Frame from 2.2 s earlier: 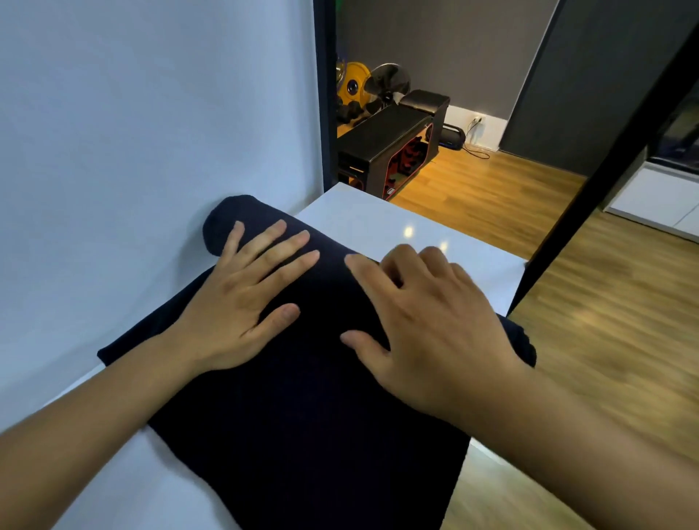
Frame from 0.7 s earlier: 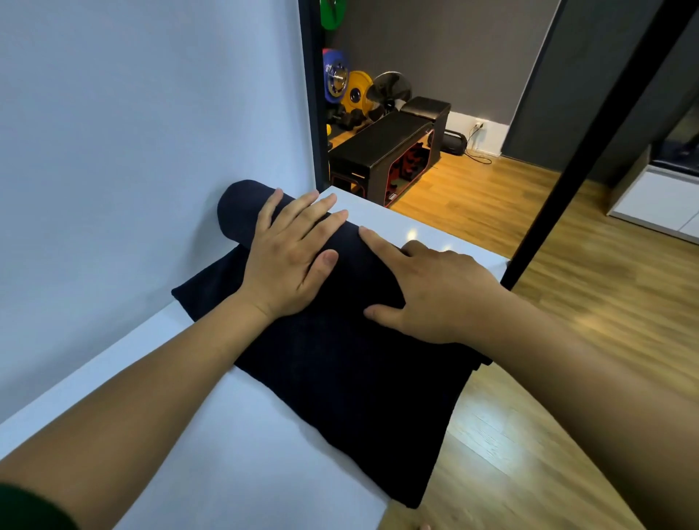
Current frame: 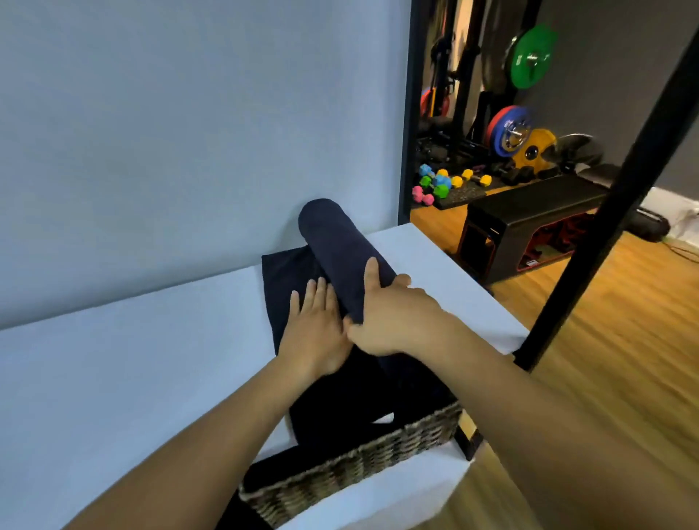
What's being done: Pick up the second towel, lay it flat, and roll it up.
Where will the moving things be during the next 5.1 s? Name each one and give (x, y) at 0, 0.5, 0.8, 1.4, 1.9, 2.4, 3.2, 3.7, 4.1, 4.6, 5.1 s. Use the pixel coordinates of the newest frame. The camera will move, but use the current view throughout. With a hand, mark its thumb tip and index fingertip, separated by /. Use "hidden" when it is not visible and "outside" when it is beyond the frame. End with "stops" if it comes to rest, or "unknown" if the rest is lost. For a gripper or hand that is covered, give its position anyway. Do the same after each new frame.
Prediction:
dark navy towel: (360, 306) (347, 294) (344, 292) (328, 315) (324, 315) (324, 319) (365, 345) (353, 327) (353, 306) (319, 332) (193, 348)
left hand: (348, 315)/(333, 279) (350, 334)/(344, 287) (344, 340)/(339, 297) (332, 263)/(330, 283) (332, 266)/(329, 287) (366, 337)/(336, 278) (312, 413)/(319, 333) (299, 379)/(312, 331) (331, 357)/(333, 285) (253, 317)/(292, 258) (212, 369)/(182, 317)
right hand: (354, 318)/(371, 252) (347, 306)/(353, 250) (345, 325)/(347, 257) (314, 364)/(310, 316) (289, 378)/(297, 318) (333, 408)/(307, 363) (415, 369)/(426, 301) (392, 305)/(402, 290) (362, 263)/(376, 263) (288, 308)/(310, 298) (174, 326)/(185, 337)

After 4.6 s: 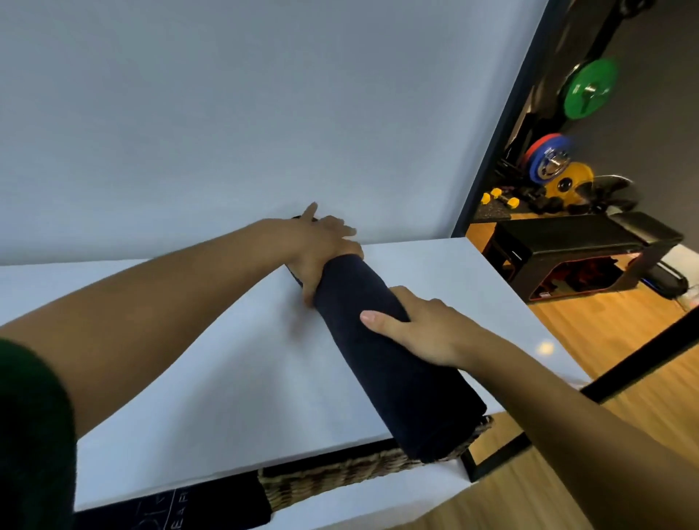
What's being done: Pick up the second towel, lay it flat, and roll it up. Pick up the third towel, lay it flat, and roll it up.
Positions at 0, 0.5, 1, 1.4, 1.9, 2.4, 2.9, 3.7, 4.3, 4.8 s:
dark navy towel: (377, 333) (269, 322) (75, 347) outside outside outside outside outside stops
dark navy towel with white logo: (153, 511) (153, 511) (153, 511) (153, 511) (153, 511) (153, 511) (153, 511) (153, 511) (153, 511) (22, 508)
left hand: (312, 304)/(357, 251) (294, 357)/(259, 294) (39, 463)/outside outside outside outside outside outside outside outside
right hand: (366, 307)/(375, 298) (249, 301)/(253, 313) (11, 342)/(59, 322) outside outside outside outside outside (224, 515)/(213, 524) (224, 499)/(218, 508)

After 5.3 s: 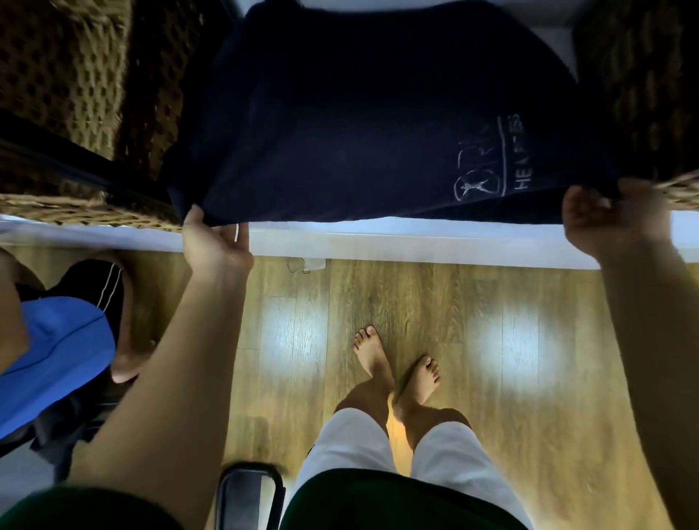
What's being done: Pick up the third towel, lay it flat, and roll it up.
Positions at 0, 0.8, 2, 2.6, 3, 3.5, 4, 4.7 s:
dark navy towel with white logo: (388, 120) (518, 275) (683, 66) outside outside outside outside outside
left hand: (203, 205)/(214, 206) (10, 336)/(50, 294) outside outside outside outside outside outside
right hand: (597, 186)/(595, 177) outside outside outside outside unknown

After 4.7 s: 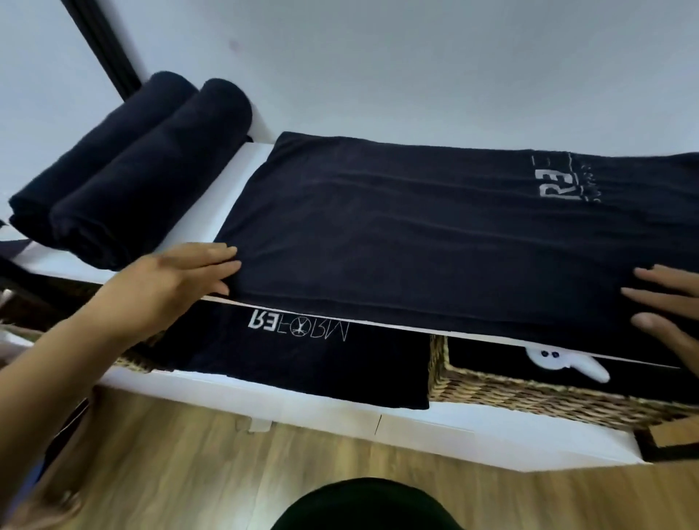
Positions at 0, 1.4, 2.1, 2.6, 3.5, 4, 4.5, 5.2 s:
dark navy towel with white logo: (459, 235) (417, 258) (417, 258) (493, 307) (466, 291) (471, 292) (482, 298) (489, 298)
left hand: (229, 287)/(236, 264) (410, 210)/(368, 188) (698, 223)/(689, 195) outside (689, 200)/outside outside (685, 165)/outside outside
right hand: (640, 310)/(624, 286) outside outside outside outside outside outside outside

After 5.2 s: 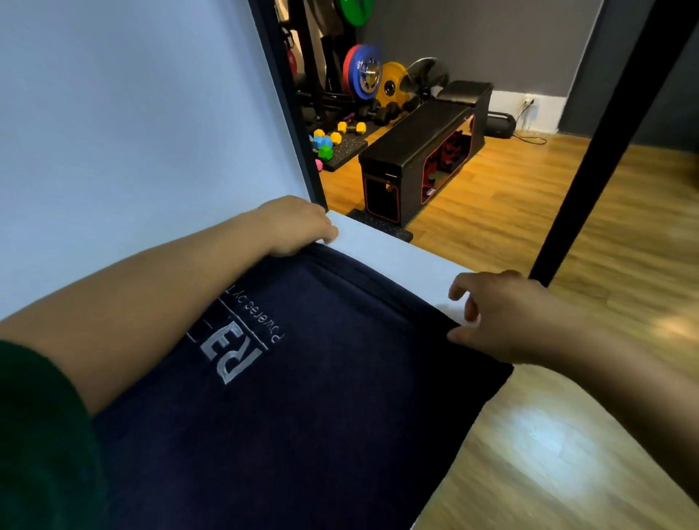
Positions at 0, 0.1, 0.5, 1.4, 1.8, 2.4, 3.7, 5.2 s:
dark navy towel with white logo: (289, 415) (292, 412) (317, 402) (233, 417) (241, 400) (238, 403) (249, 388) (254, 409)
left hand: (296, 238)/(313, 244) (291, 241)/(304, 247) (290, 241)/(296, 237) (315, 246)/(304, 255) (313, 250)/(306, 247) (328, 248)/(320, 238) (330, 260)/(315, 251) (287, 264)/(302, 259)
right hand: (442, 331)/(449, 304) (443, 335)/(450, 314) (453, 311)/(463, 299) (431, 326)/(440, 315) (438, 320)/(447, 303) (434, 323)/(426, 303) (416, 305)/(421, 306) (396, 345)/(402, 321)

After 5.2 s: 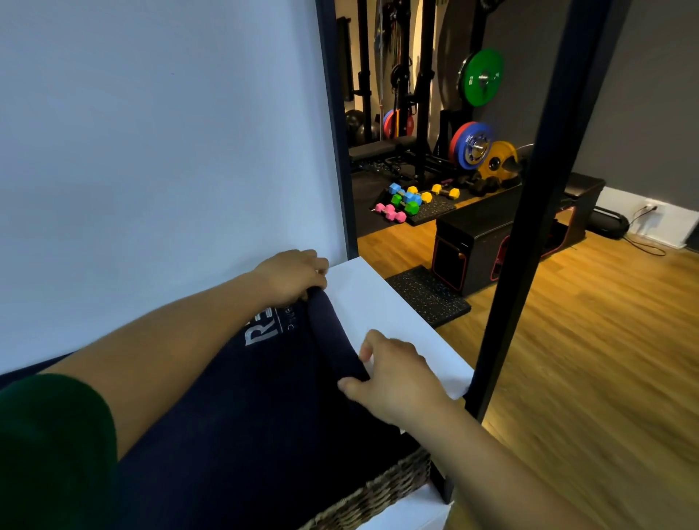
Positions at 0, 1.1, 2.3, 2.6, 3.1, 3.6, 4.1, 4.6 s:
dark navy towel with white logo: (251, 404) (270, 405) (266, 400) (271, 389) (248, 392) (262, 387) (272, 374) (281, 376)
left hand: (303, 287)/(318, 287) (314, 284)/(342, 280) (300, 282)/(321, 280) (289, 309)/(311, 292) (286, 299)/(291, 287) (304, 304)/(312, 279) (324, 297)/(327, 274) (341, 291)/(336, 268)
right hand: (341, 375)/(359, 359) (364, 356)/(366, 332) (357, 370)/(365, 342) (351, 377)/(364, 352) (343, 422)/(340, 400) (324, 385)/(348, 340) (342, 364)/(363, 326) (353, 368)/(373, 327)

